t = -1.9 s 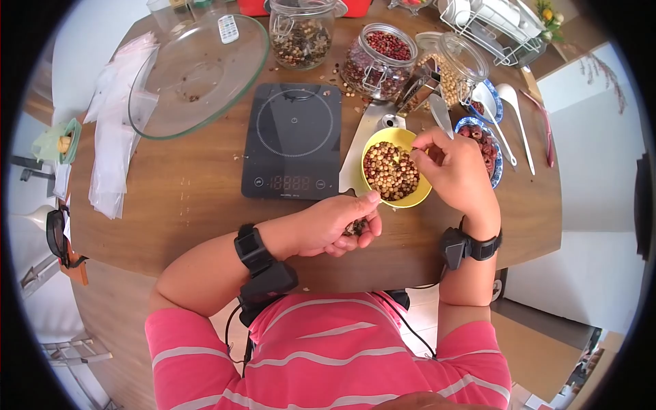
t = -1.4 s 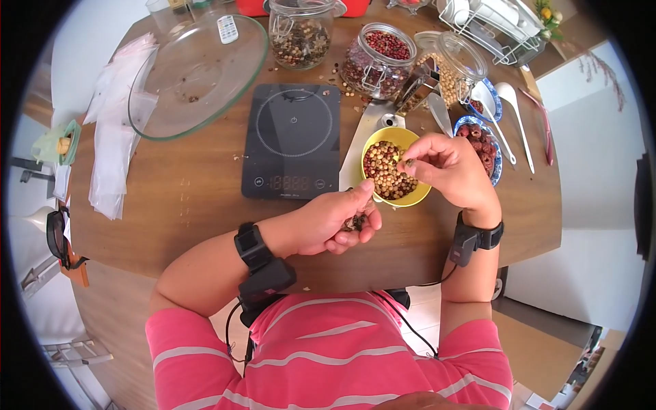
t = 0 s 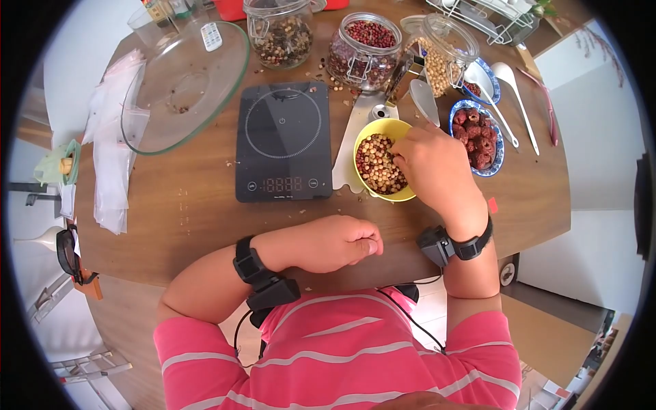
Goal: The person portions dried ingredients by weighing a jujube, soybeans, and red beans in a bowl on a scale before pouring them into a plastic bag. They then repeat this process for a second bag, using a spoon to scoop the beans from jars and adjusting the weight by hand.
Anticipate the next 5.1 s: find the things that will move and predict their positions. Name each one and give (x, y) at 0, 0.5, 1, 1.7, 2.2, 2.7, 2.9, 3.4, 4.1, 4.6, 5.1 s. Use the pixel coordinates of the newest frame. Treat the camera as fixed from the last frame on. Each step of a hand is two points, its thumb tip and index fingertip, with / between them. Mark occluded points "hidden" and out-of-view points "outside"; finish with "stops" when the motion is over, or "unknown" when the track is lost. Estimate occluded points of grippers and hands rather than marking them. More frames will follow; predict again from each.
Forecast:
left hand: (375, 246)/(375, 254) (375, 248)/(375, 255) (375, 248)/(375, 255) (357, 172)/(372, 226) (369, 191)/(372, 237) (370, 195)/(370, 239) (371, 194)/(369, 239) (371, 198)/(371, 241) (358, 175)/(370, 226) (366, 188)/(371, 234) (366, 192)/(371, 235)
right hand: (407, 154)/(406, 154) (403, 157)/(402, 160) (400, 152)/(404, 154) (379, 190)/(373, 182) (379, 143)/(380, 137) (399, 144)/(397, 139) (388, 148)/(383, 141) (392, 144)/(400, 143) (380, 170)/(374, 158) (386, 155)/(384, 149) (389, 156)/(383, 150)

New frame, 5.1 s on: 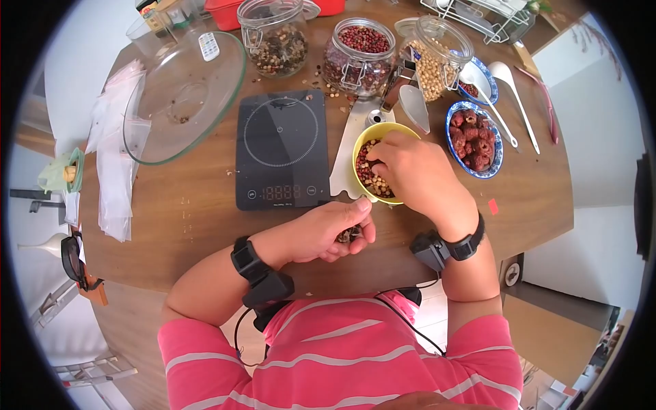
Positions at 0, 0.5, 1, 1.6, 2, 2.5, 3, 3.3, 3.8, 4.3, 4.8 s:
yellow bowl of mixed beans: (390, 163) (390, 163) (390, 163) (390, 163) (394, 165) (373, 157) (371, 162) stops
left hand: (363, 197)/(369, 240) (365, 200)/(368, 242) (365, 200)/(368, 242) (365, 200)/(369, 242) (365, 200)/(368, 243) (366, 201)/(369, 243) (369, 206)/(369, 245) (367, 202)/(369, 244) (357, 183)/(369, 234) (364, 195)/(369, 241) (362, 208)/(360, 233)
right hand: (385, 162)/(380, 155) (383, 161)/(379, 157) (384, 160)/(384, 158) (405, 167)/(401, 157) (406, 147)/(404, 140) (412, 139)/(414, 129) (395, 163)/(391, 155) (391, 151)/(388, 140) (395, 163)/(390, 159) (390, 158)/(392, 159) (384, 150)/(383, 146)

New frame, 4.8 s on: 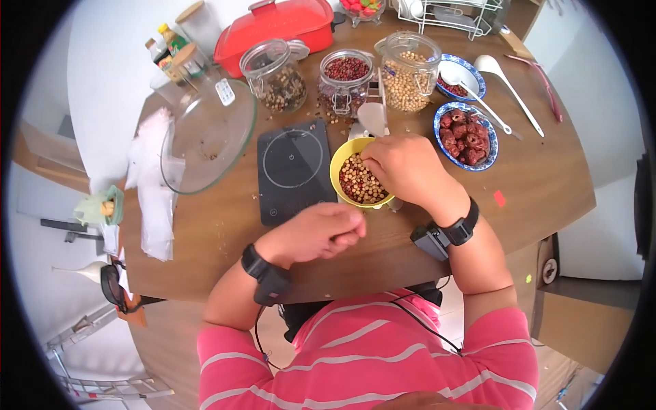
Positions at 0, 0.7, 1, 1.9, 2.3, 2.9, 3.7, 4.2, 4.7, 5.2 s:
left hand: (357, 211)/(360, 233) (265, 44)/(268, 44) (263, 50)/(276, 39) (351, 200)/(342, 187) (332, 200)/(341, 179) (331, 199)/(341, 177) (330, 201)/(341, 176) (345, 191)/(362, 214) (370, 212)/(377, 245) (383, 251)/(378, 249)
right hand: (374, 160)/(373, 157) (375, 161)/(376, 162) (372, 163)/(375, 162) (371, 181)/(365, 171) (388, 177)/(383, 170) (384, 171)/(382, 168) (382, 188)/(379, 182) (371, 169)/(368, 159) (373, 186)/(366, 179) (368, 191)/(365, 184)

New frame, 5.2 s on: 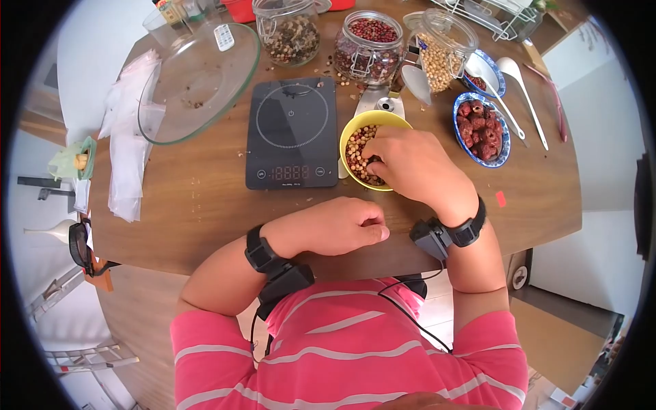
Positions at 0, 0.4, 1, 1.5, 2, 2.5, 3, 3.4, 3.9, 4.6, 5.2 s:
left hand: (386, 235)/(377, 232) (383, 235)/(378, 232) (365, 158)/(396, 209) (364, 158)/(392, 208) (395, 226)/(396, 238) (397, 232)/(393, 242) (397, 233)/(393, 242) (398, 235)/(393, 243) (397, 218)/(394, 240) (382, 176)/(390, 226) (395, 195)/(391, 237)
right hand: (376, 165)/(374, 157) (389, 153)/(390, 150) (387, 204)/(379, 195) (385, 186)/(378, 178) (378, 141)/(375, 136) (361, 156)/(356, 149) (356, 152)/(352, 151) (354, 154)/(354, 152) (387, 142)/(384, 135) (391, 134)/(388, 126) (357, 144)/(353, 143)

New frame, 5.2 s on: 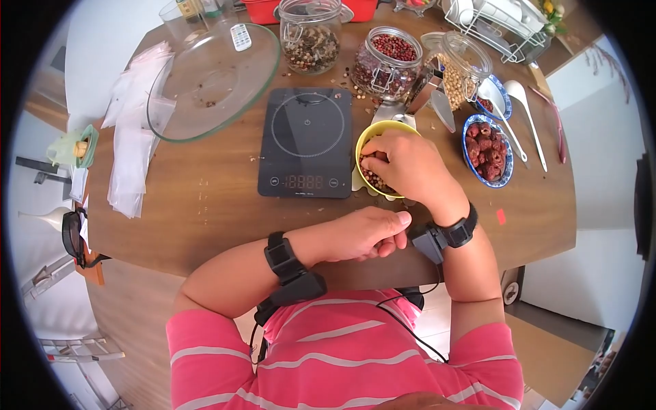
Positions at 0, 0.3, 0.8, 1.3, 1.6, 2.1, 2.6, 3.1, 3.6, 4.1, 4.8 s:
left hand: (408, 211)/(399, 250) (409, 213)/(399, 250) (392, 187)/(398, 239) (394, 187)/(398, 234) (388, 184)/(393, 223) (391, 190)/(394, 226) (396, 200)/(395, 234) (398, 204)/(396, 237) (391, 190)/(396, 229) (384, 176)/(395, 225) (388, 184)/(395, 231)
right hand: (372, 159)/(368, 157) (370, 161)/(369, 161) (423, 172)/(421, 174) (411, 151)/(409, 143) (400, 150)/(384, 140) (402, 153)/(385, 143) (397, 161)/(391, 147) (393, 154)/(390, 150) (414, 169)/(401, 153) (406, 174)/(401, 167) (405, 152)/(400, 144)

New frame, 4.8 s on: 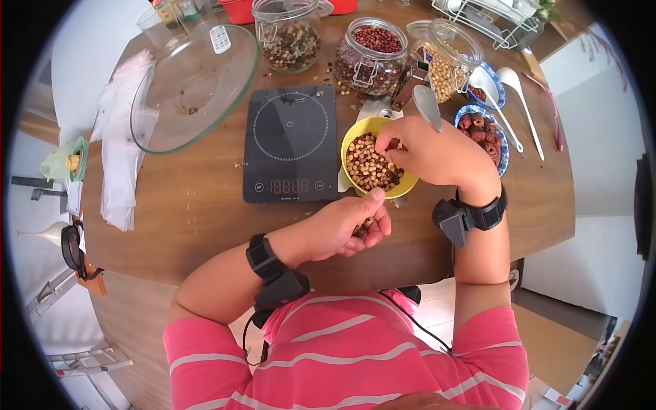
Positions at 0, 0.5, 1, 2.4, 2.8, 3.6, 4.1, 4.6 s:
small bunch of dark beans: (362, 230) (360, 225) (362, 232) (345, 245) (349, 244) hidden hidden hidden
left hand: (375, 185)/(385, 234) (366, 172)/(384, 228) (378, 189)/(384, 236) (318, 211)/(365, 210) (322, 211)/(368, 214) (240, 17)/(234, 66) outside (298, 30)/(314, 19)
right hand: (393, 151)/(386, 142) (390, 164)/(381, 153) (394, 153)/(385, 144) (362, 242)/(349, 233) (367, 236)/(348, 228) (432, 114)/(428, 111) (432, 115)/(431, 112) (422, 126)/(424, 125)

